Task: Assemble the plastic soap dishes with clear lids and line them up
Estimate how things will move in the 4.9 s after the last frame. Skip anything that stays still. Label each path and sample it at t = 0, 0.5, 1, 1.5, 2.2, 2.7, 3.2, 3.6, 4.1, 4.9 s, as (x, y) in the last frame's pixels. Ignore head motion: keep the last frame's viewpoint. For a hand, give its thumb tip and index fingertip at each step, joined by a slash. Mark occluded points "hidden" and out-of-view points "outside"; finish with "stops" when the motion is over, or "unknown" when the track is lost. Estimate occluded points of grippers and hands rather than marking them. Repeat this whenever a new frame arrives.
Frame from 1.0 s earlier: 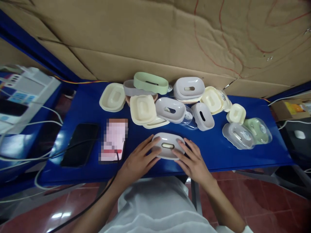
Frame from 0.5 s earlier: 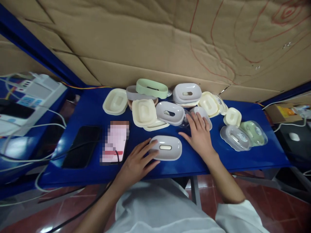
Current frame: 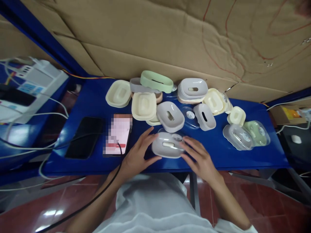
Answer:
gray slotted soap dish: (168, 146) (168, 146) (168, 150) (171, 151) (215, 147) (229, 139) stops
gray slotted soap dish: (205, 116) (205, 116) (205, 116) (205, 116) (205, 116) (205, 116) (177, 147) (162, 150) (158, 159) (165, 149)
gray slotted soap dish: (171, 116) (171, 116) (171, 116) (171, 116) (171, 116) (171, 116) (171, 116) (168, 111) (174, 115) (174, 115)
clear lid with sticker: (172, 140) (169, 144) (169, 148) (172, 149) (216, 145) (231, 138) stops
cream soap dish tray: (144, 106) (144, 106) (144, 106) (144, 106) (144, 106) (144, 106) (144, 106) (144, 106) (142, 105) (158, 133)
left hand: (160, 155)/(158, 134) (158, 157)/(159, 140) (158, 160)/(160, 143) (160, 159)/(162, 143) (160, 156)/(166, 144) (166, 154)/(173, 148) (168, 156)/(176, 149) (151, 161)/(160, 156) (144, 171)/(151, 166) (152, 160)/(159, 157)
right hand: (184, 153)/(179, 142) (180, 161)/(172, 157) (178, 164)/(177, 154) (179, 165)/(178, 151) (216, 160)/(225, 150) (209, 137)/(219, 124) (192, 165)/(186, 158) (165, 131)/(162, 118) (144, 121)/(142, 112) (182, 160)/(180, 147)

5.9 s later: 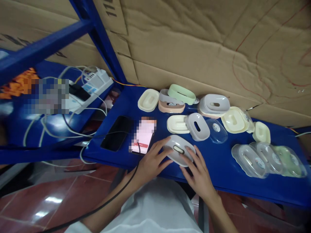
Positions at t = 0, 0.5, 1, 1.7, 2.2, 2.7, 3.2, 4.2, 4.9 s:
gray slotted soap dish: (179, 150) (180, 153) (180, 154) (185, 166) (184, 164) (186, 168) (189, 160) (225, 147) (225, 147)
gray slotted soap dish: (198, 126) (198, 127) (191, 130) (191, 130) (191, 130) (191, 130) (191, 130) (188, 141) (179, 157)
clear lid with sticker: (217, 131) (217, 131) (215, 127) (187, 162) (185, 163) (189, 169) (191, 159) (227, 146) (227, 146)
left hand: (171, 160)/(174, 152) (173, 162)/(175, 156) (175, 165)/(176, 160) (177, 177)/(178, 150) (175, 177)/(180, 158) (177, 178)/(184, 162) (184, 172)/(188, 151) (181, 149)/(190, 148) (175, 167)/(182, 166)
right hand: (183, 167)/(180, 155) (197, 145)/(198, 132) (205, 140)/(209, 127) (196, 180)/(192, 170) (192, 179)/(186, 172) (192, 183)/(190, 172) (194, 176)/(192, 165) (257, 144)/(260, 133) (253, 133)/(248, 126)

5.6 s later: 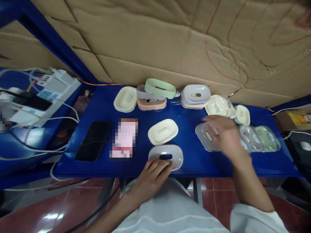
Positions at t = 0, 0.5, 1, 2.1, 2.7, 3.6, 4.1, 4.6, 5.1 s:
gray slotted soap dish: (166, 157) (164, 153) hidden (171, 130) (170, 139) (167, 141) (166, 143) (169, 146) (170, 148)
gray slotted soap dish: (196, 94) (196, 94) (196, 94) (196, 94) (196, 94) (197, 95) (187, 120) stops
clear lid with sticker: (176, 97) (176, 97) (176, 97) (176, 97) (176, 97) (178, 106) (167, 139) (169, 144) (170, 146)
cream soap dish tray: (163, 131) (169, 139) (163, 142) (173, 144) hidden hidden hidden hidden hidden
left hand: (167, 172)/(174, 166) (162, 154)/(164, 142) (163, 156)/(160, 138) (163, 145)/(168, 141) (162, 150)/(167, 147) (158, 153)/(164, 150) (157, 154)/(162, 149) (161, 155)/(162, 137) (162, 159)/(162, 139)
right hand: (208, 125)/(202, 119) (184, 150)/(177, 147) (178, 152)/(169, 149) (184, 146)/(196, 129) (180, 150)/(173, 143) (187, 107)/(185, 105) (176, 150)/(169, 138) (176, 158)/(168, 152) (180, 160)/(167, 160)

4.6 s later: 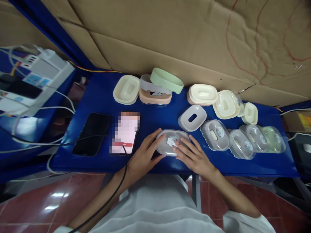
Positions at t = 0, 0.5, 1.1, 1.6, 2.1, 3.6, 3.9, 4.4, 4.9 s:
gray slotted soap dish: (173, 144) (174, 146) (190, 149) (272, 113) (266, 114) stops
gray slotted soap dish: (192, 118) (192, 118) (192, 118) (192, 118) (192, 118) (171, 144) (170, 137) (172, 133) (171, 143)
green slotted soap dish: (167, 80) (167, 80) (167, 80) (167, 80) (167, 80) (167, 80) (167, 80) (167, 80) (173, 85)
clear lid with sticker: (173, 142) (174, 144) (192, 146) (273, 111) (268, 113) stops
left hand: (163, 153)/(166, 135) (164, 157)/(166, 137) (162, 158)/(161, 137) (163, 154)/(170, 147) (165, 153)/(168, 150) (165, 165)/(169, 156) (163, 154)/(168, 148) (166, 150)/(169, 143) (167, 156)/(166, 152)
right hand: (178, 156)/(172, 150) (183, 158)/(170, 158) (192, 162)/(200, 149) (275, 110)/(284, 112) (244, 114)/(250, 116) (187, 151)/(178, 143) (184, 145)/(176, 136) (182, 143)/(176, 134) (179, 102)/(179, 84)

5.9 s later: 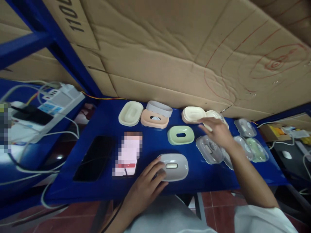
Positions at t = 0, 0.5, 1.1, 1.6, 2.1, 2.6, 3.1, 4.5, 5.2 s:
gray slotted soap dish: (172, 167) (174, 165) (176, 164) (175, 165) (174, 166) (174, 165) (174, 164) (230, 122) (231, 124)
clear lid with sticker: (222, 119) (222, 119) (242, 118) (176, 163) (175, 164) (175, 163) (175, 162) (230, 121) (232, 123)
cream soap dish tray: (214, 117) (214, 117) (214, 117) (214, 117) (214, 117) (214, 117) (214, 117) (214, 117) (219, 121)
left hand: (165, 181)/(168, 177) (167, 178)/(169, 174) (167, 176)/(171, 166) (165, 177)/(166, 154) (169, 178)/(167, 154) (167, 175)/(166, 153) (169, 176)/(166, 152) (164, 167)/(168, 159) (174, 158)/(183, 145)
right hand: (202, 127)/(199, 122) (227, 120)/(225, 117) (226, 128)/(241, 115) (180, 177)/(174, 158) (176, 178)/(171, 160) (176, 180)/(169, 163) (175, 178)/(169, 162) (227, 127)/(232, 119) (223, 124)/(224, 124)

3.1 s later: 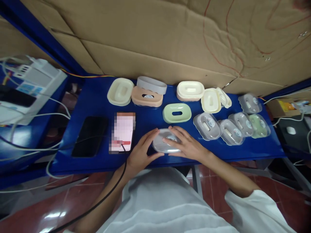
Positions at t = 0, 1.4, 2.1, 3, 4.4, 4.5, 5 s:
gray slotted soap dish: (168, 142) (232, 98) stops
green slotted soap dish: (177, 113) (177, 113) (177, 113) (177, 113) (162, 131) (162, 132) (167, 136)
clear lid with sticker: (168, 140) (233, 97) stops
clear lid with sticker: hidden hidden (207, 95) (209, 97) (204, 108) stops
cream soap dish tray: (211, 101) (211, 101) (219, 95) (169, 136) (157, 143) hidden hidden
cream soap dish tray: (224, 98) (224, 98) hidden (216, 93) (218, 98) stops
left hand: (163, 153)/(159, 130) (158, 145)/(162, 137) (168, 137)/(177, 123) (161, 151)/(164, 146) (155, 147)/(158, 137) (156, 147)/(160, 138) (157, 149)/(163, 143)
right hand: (170, 155)/(163, 140) (228, 104)/(235, 96) (222, 100)/(225, 100) (203, 101)/(214, 90) (172, 142)/(161, 137) (171, 146)/(159, 140) (174, 148)/(163, 144)

